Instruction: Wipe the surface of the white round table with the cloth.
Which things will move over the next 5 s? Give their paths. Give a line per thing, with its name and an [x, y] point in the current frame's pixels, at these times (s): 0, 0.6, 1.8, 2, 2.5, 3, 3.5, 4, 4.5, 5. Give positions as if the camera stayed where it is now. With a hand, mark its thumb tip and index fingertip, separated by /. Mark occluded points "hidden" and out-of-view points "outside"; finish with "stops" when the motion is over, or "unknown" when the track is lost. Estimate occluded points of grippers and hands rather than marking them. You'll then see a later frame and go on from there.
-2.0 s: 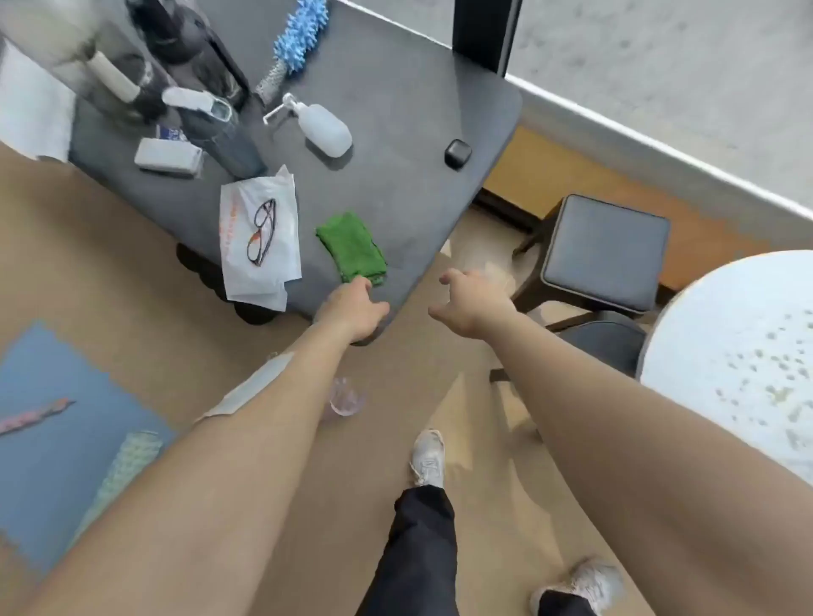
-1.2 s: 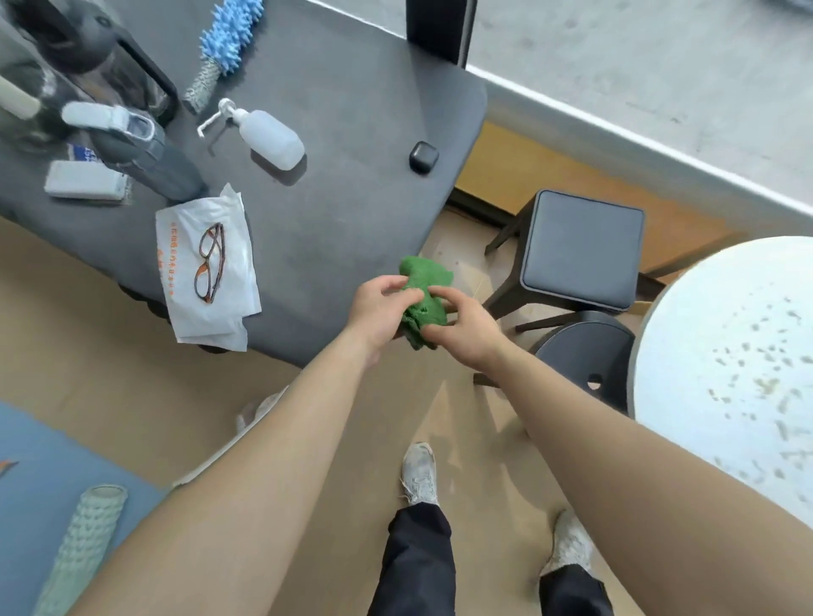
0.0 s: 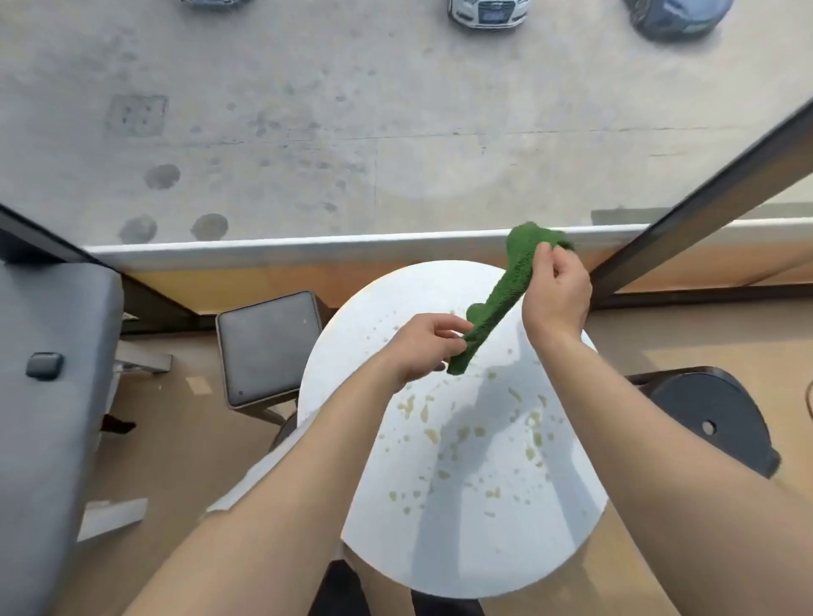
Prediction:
green cloth: [508, 286] [413, 313] [480, 310] [486, 316] [458, 315] [570, 372] [478, 360] [447, 363] [397, 410] [414, 397]
left hand: [459, 346]/[473, 336] [315, 359]/[320, 349] [359, 366]/[363, 352] [370, 365]/[375, 350] [414, 344]/[417, 334] [459, 363]/[465, 357] [434, 352]/[439, 346] [379, 390]/[384, 381] [327, 423]/[333, 413] [311, 447]/[315, 437]
right hand: [550, 244]/[547, 281] [392, 326]/[402, 293] [471, 304]/[485, 284] [466, 316]/[489, 297] [447, 323]/[449, 296] [550, 374]/[571, 354] [457, 374]/[460, 343] [424, 376]/[429, 346] [397, 384]/[400, 400] [385, 398]/[403, 362]

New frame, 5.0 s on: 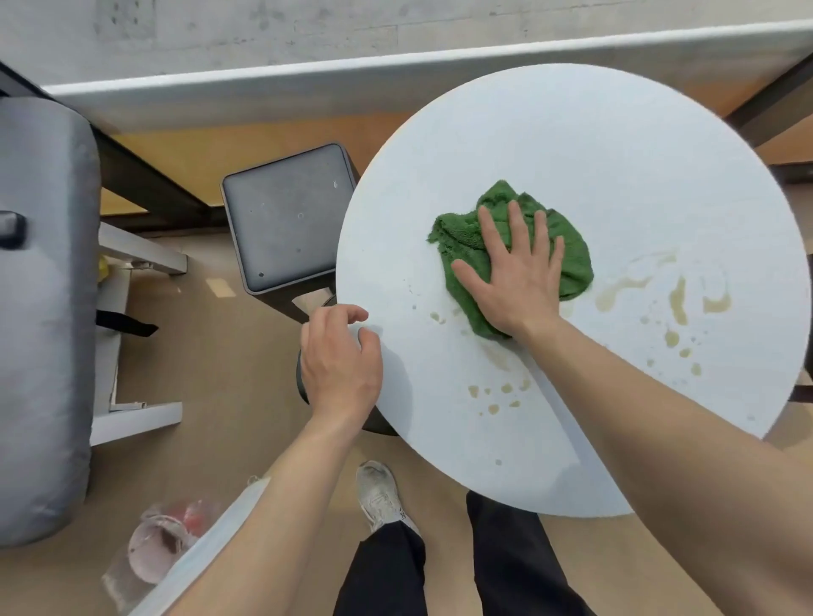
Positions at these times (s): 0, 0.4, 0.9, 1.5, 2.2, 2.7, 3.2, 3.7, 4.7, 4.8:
green cloth: [508, 254] [426, 349] [425, 353] [501, 410] [737, 272] [744, 320] [602, 388] [693, 344] [716, 384] [718, 374]
left hand: [358, 327]/[361, 315] [325, 341]/[328, 331] [341, 356]/[351, 354] [423, 361]/[434, 360] [576, 356]/[584, 351] [587, 319]/[596, 314] [580, 301]/[589, 295] [568, 294]/[576, 285] [645, 308]/[653, 302] [634, 302]/[642, 296]
right hand: [458, 264]/[482, 215] [410, 404]/[387, 361] [396, 409]/[381, 360] [458, 453]/[460, 400] [690, 282]/[709, 240] [691, 334]/[715, 286] [566, 435]/[556, 382] [744, 312]/[733, 279] [665, 385]/[669, 337] [672, 374]/[675, 328]

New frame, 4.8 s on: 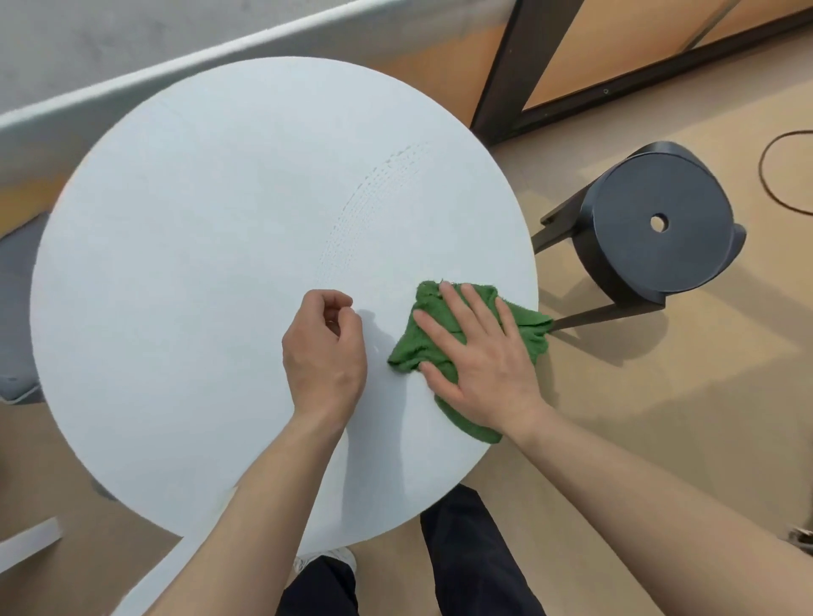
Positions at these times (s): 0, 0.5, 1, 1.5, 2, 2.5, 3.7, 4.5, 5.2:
green cloth: [467, 347] [340, 258] [403, 194] [384, 333] [127, 254] [204, 279] [472, 379] [234, 144] [360, 281]
left hand: [340, 311]/[349, 301] [233, 297]/[243, 286] [204, 325]/[215, 313] [139, 361]/[151, 349] [3, 403]/[15, 389] [23, 415]/[33, 402] [334, 318]/[347, 310] [142, 270]/[155, 257] [144, 289]/[157, 279]
right hand: [426, 361]/[424, 312] [294, 284]/[283, 238] [346, 190]/[359, 149] [346, 356]/[329, 315] [69, 280]/[61, 236] [157, 296]/[140, 262] [438, 398]/[429, 354] [177, 154]/[171, 117] [324, 312]/[303, 277]

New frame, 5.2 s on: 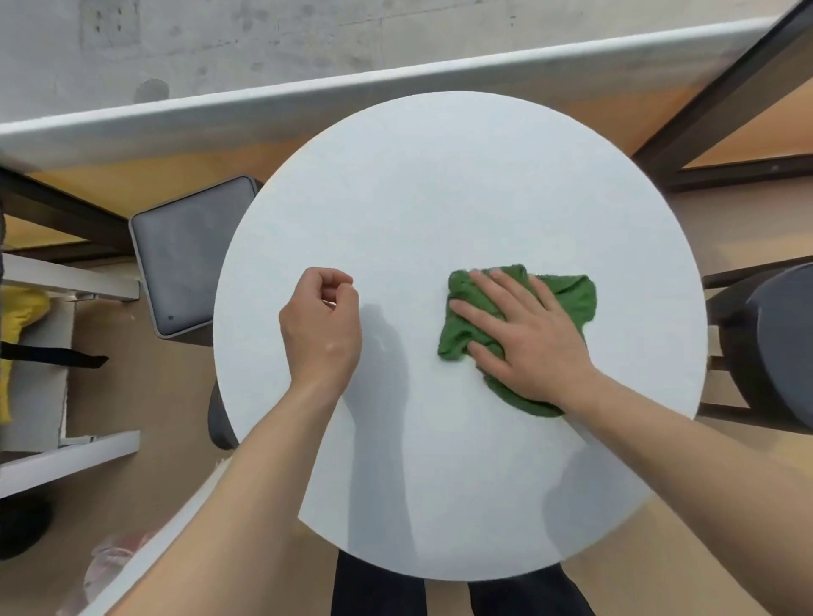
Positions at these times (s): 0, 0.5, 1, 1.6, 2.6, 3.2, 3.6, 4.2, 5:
green cloth: [517, 326] [288, 272] [405, 277] [433, 126] [549, 156] [505, 147] [630, 224] [660, 299] [669, 324]
left hand: [337, 289]/[350, 282] [199, 278]/[212, 271] [295, 254]/[297, 245] [390, 174]/[392, 169] [445, 179]/[450, 178] [502, 192]/[503, 194] [568, 200]/[570, 201] [598, 262]/[602, 256] [604, 404]/[607, 398]
right hand: [473, 346]/[458, 306] [231, 292]/[222, 254] [368, 299]/[352, 265] [390, 102]/[400, 87] [531, 104]/[537, 107] [487, 96]/[485, 98] [641, 162]/[635, 190] [695, 249]/[677, 272] [712, 271]/[690, 295]

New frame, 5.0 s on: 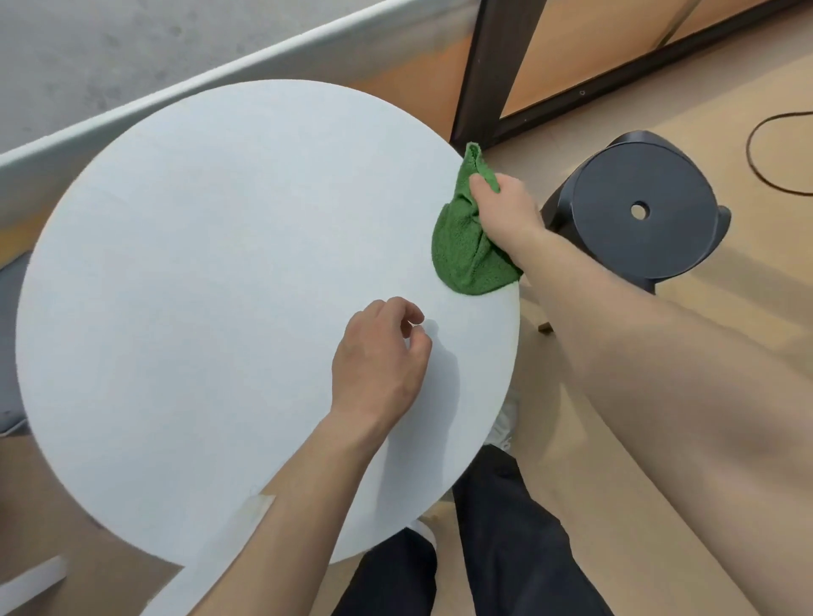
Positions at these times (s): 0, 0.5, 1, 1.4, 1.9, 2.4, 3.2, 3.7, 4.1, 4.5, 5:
green cloth: [470, 235] [480, 304] [459, 408] [451, 409] [350, 516] [335, 519] [308, 531] [181, 532] [161, 530] [108, 493] [66, 394]
left hand: [413, 323]/[419, 317] [475, 430]/[483, 434] [499, 540]/[512, 536] [421, 548]/[456, 549] [397, 570]/[410, 569] [359, 533]/[361, 528] [321, 539]/[340, 550] [156, 543]/[176, 559] [146, 533]/[165, 544] [89, 509]/[128, 521] [28, 391]/[50, 408]
right hand: [478, 174]/[475, 203] [506, 245]/[498, 258] [495, 367]/[499, 360] [493, 390]/[496, 391] [373, 519]/[370, 558] [393, 523]/[397, 563] [346, 489]/[376, 520] [223, 532]/[252, 568] [119, 504]/[150, 534] [70, 469]/[95, 499] [87, 397]/[128, 422]

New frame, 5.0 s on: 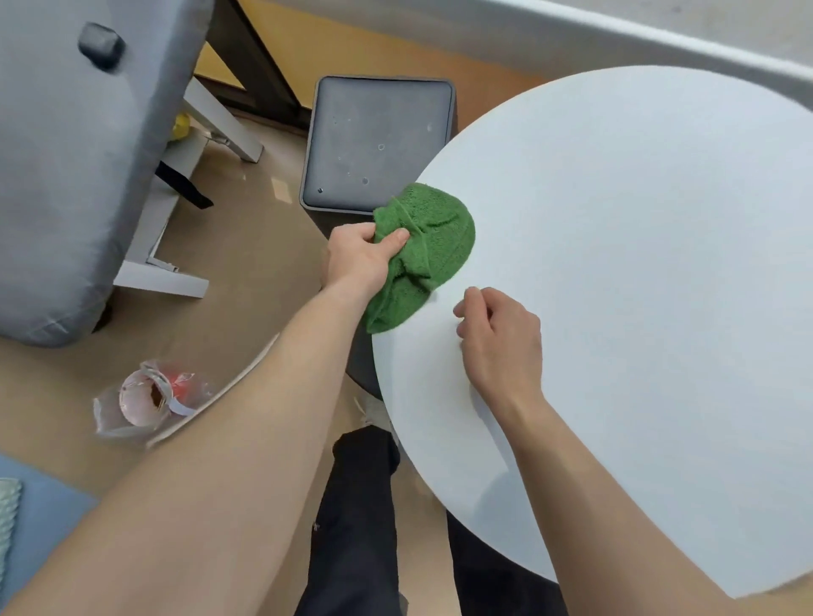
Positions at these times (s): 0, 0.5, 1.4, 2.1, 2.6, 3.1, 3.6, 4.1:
green cloth: [419, 249] [419, 235] [539, 123] [737, 119] [579, 112] [606, 107] outside [679, 104]
left hand: [408, 229]/[396, 247] [414, 212]/[401, 232] [540, 92]/[522, 106] [750, 85]/[731, 83] [563, 88]/[545, 91] [602, 74]/[589, 78] outside [662, 72]/[640, 79]
right hand: [476, 290]/[465, 323] [469, 220]/[459, 250] [583, 178]/[558, 204] [727, 198]/[702, 198] [640, 156]/[622, 161] [691, 189]/[669, 187] [798, 293]/[798, 278] [679, 215]/[666, 210]

